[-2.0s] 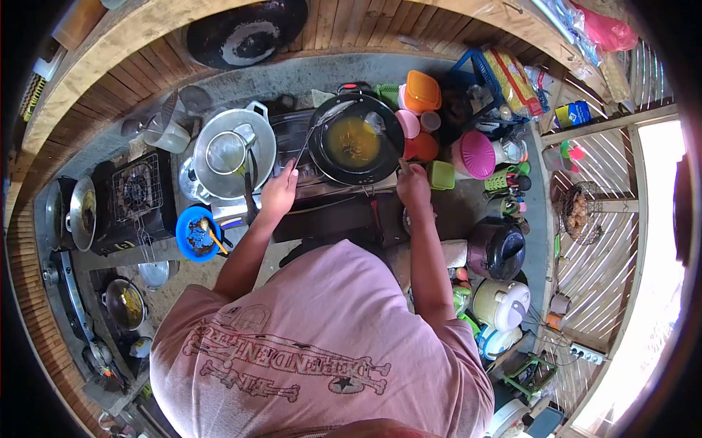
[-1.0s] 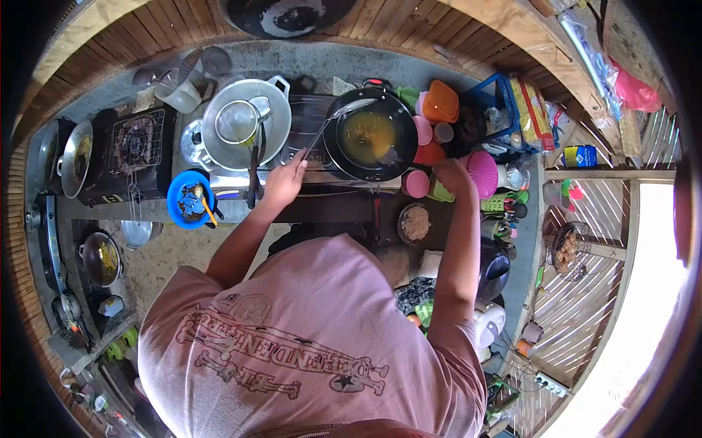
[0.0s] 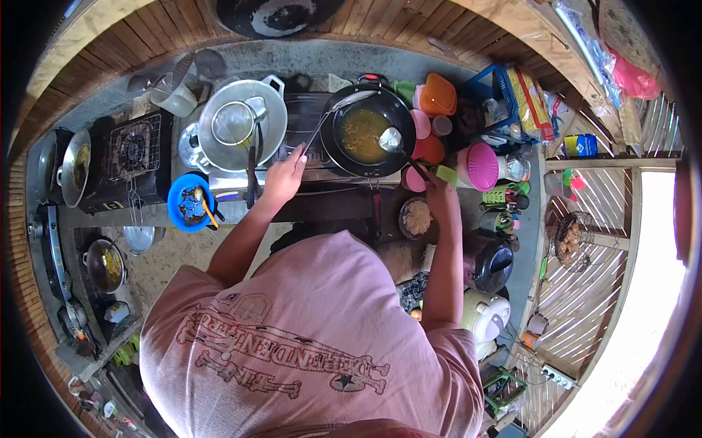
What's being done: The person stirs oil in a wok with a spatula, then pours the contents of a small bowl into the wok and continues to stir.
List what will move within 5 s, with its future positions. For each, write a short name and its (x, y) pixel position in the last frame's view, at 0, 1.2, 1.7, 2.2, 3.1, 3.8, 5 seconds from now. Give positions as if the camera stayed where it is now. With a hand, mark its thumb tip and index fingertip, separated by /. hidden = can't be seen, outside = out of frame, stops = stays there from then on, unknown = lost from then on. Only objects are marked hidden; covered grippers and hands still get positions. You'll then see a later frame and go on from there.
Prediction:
metal ladle-spatula with dark handle: (408, 158) (398, 135) (403, 154) (390, 146) (389, 149) (395, 153) (406, 163)
right hand: (429, 180)/(428, 166) (411, 158)/(409, 147) (426, 180)/(422, 167) (411, 172)/(409, 158) (414, 182)/(412, 170) (412, 178)/(410, 167) (419, 200)/(421, 186)

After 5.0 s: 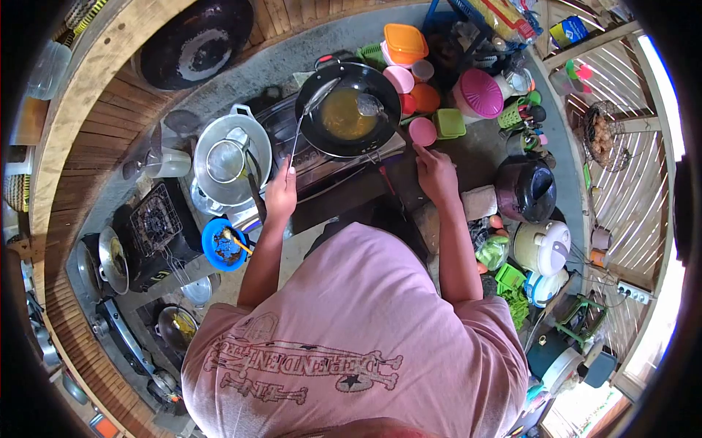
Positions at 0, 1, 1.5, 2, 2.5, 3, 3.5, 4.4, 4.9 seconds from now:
metal ladle-spatula with dark handle: (394, 125) (383, 118) (365, 114) stops
long-handled mesh skimmer: (301, 119) (311, 124) (309, 131) (312, 127) (313, 125) (317, 129) (322, 135) (314, 138) (307, 144)
handful of pale chopped food: hidden hidden hidden (443, 169) (449, 167) (451, 166) (450, 168) (370, 113) (345, 93)
left hand: (292, 166)/(288, 153) (308, 170)/(300, 162) (309, 178)/(300, 169) (309, 174)/(313, 181) (313, 172)/(304, 166) (319, 175)/(314, 169) (328, 181)/(325, 176) (324, 183)/(317, 175) (320, 189)/(313, 180)
right hand: (420, 157)/(416, 141) (404, 143)/(405, 129) (443, 164)/(446, 154) (442, 165)/(441, 166) (447, 160)/(447, 160) (452, 158)/(451, 155) (451, 160)/(451, 158) (369, 111)/(366, 107) (344, 90)/(342, 86)

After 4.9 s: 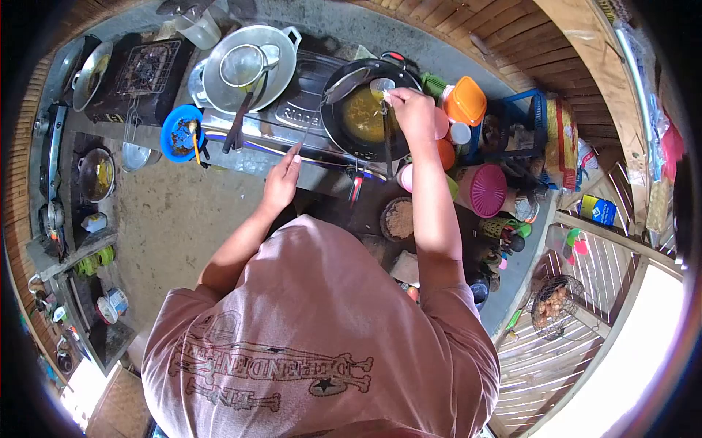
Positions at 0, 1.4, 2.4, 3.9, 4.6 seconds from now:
long-handled mesh skimmer: (319, 108) (321, 100) (317, 93) (319, 87) (315, 87)
handful of pale chopped food: (387, 96) (389, 112) (395, 97) (408, 107) (406, 74)
left hand: (296, 155)/(297, 142) (293, 144)/(295, 133) (284, 134)/(288, 123) (282, 127)/(287, 118) (279, 126)/(285, 118)
right hand: (389, 94)/(390, 89) (392, 106)/(394, 102) (395, 87)/(394, 83) (402, 96)/(402, 92) (402, 62)/(402, 61)

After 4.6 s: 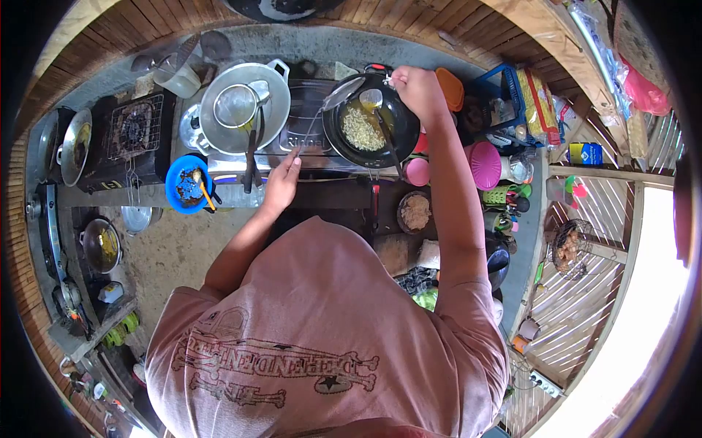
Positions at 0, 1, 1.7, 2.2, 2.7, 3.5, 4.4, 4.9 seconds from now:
metal ladle-spatula with dark handle: (384, 129) (384, 129) (384, 129) (385, 130) (393, 121) (417, 138) (403, 155) (433, 146)
long-handled mesh skimmer: (319, 113) (320, 112) (321, 110) (321, 108) (319, 111) (332, 116) (338, 126) (337, 118)
handful of pale chopped food: (389, 81) (362, 130) stops
left hand: (297, 156)/(296, 147) (298, 156)/(298, 146) (298, 156)/(298, 146) (297, 156)/(297, 145) (298, 160)/(295, 146) (315, 159)/(308, 145) (328, 168)/(318, 155) (326, 160)/(317, 147)
right hand: (396, 76)/(395, 75) (410, 91)/(408, 89) (425, 99)/(421, 81) (396, 173)/(411, 173) (416, 136)/(417, 134) (431, 160)/(433, 152) (427, 180)/(426, 172) (451, 170)/(453, 162)

